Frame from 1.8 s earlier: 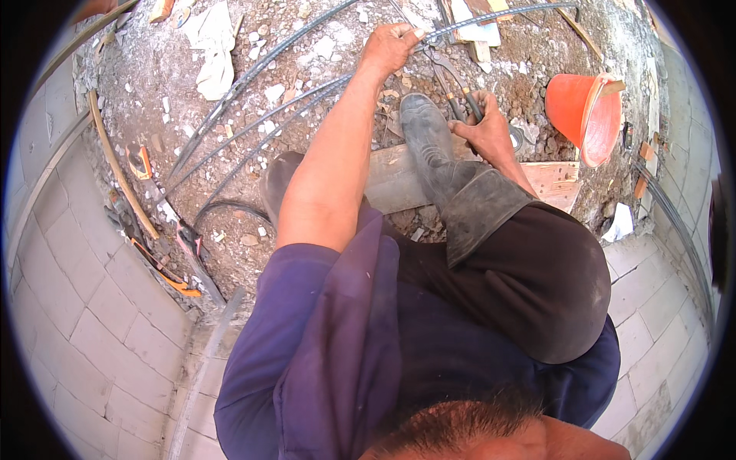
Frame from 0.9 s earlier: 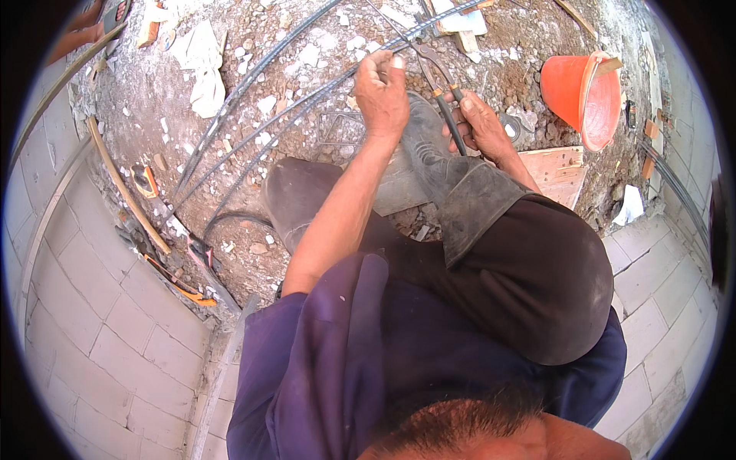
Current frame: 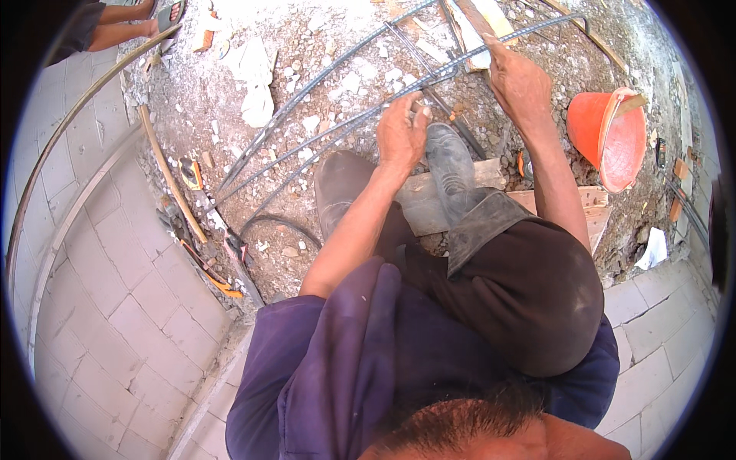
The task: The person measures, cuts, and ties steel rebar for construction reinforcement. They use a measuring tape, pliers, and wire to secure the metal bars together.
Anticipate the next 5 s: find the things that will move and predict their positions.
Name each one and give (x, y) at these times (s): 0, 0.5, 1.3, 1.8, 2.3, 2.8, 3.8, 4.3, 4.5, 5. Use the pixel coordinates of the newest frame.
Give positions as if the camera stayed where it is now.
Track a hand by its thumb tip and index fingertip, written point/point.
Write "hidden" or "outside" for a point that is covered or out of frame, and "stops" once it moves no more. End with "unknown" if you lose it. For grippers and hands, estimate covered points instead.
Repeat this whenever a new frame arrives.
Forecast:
long-handled tying pliers: (457, 121) (457, 121) (457, 121) (457, 121) (457, 121) (464, 122) (477, 126) (503, 108) (484, 59) (371, 16)
left hand: (425, 112)/(417, 94) (377, 35)/(381, 37) (390, 46)/(377, 28) (397, 38)/(387, 32) (381, 23)/(375, 29) (385, 27)/(382, 16) outside outside (391, 39)/(382, 27) (416, 88)/(399, 81)
right hand: (496, 58)/(489, 46) (486, 27)/(484, 22) outside outside (376, 44)/(373, 37) (358, 88)/(356, 60) (475, 145)/(482, 131) (498, 117)/(490, 108) (496, 88)/(494, 66) outside

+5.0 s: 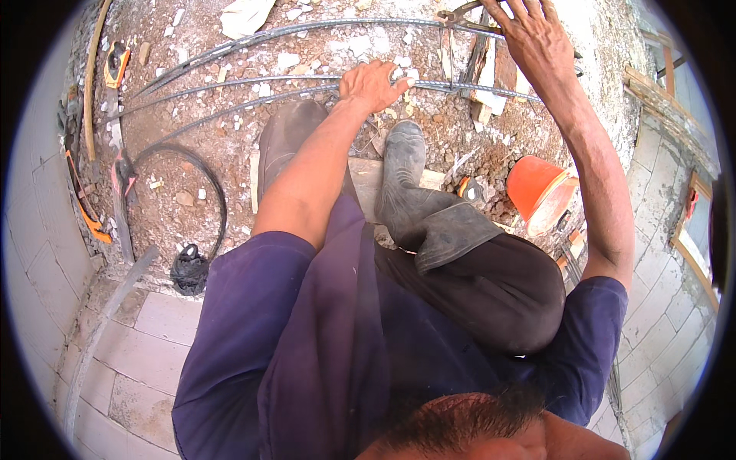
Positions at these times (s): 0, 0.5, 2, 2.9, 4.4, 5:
long-handled tying pliers: (474, 16) (476, 12) (502, 44) (494, 21) (491, 25) (476, 14)
left hand: (411, 82)/(391, 67) (417, 80)/(399, 63) (417, 74)/(401, 55) (421, 76)/(406, 53) (416, 75)/(399, 55) (410, 75)/(392, 53)
right hand: (515, 18)/outside (499, 4)/outside (499, 39)/(515, 58) (514, 19)/(520, 3) (510, 35)/(532, 30) (527, 27)/(529, 18)

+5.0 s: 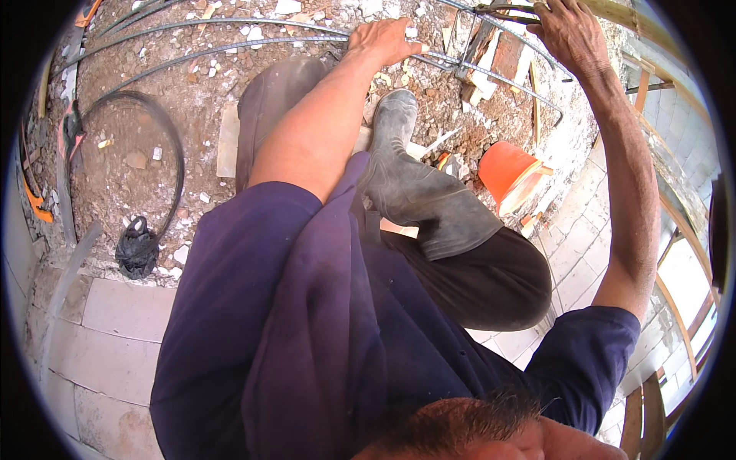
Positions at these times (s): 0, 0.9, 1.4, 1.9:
long-handled tying pliers: (507, 14) (526, 28) (520, 27) (527, 43)
right hand: (554, 41)/(556, 34) (549, 27)/(558, 32) (555, 45)/(553, 18) (542, 55)/(552, 52)

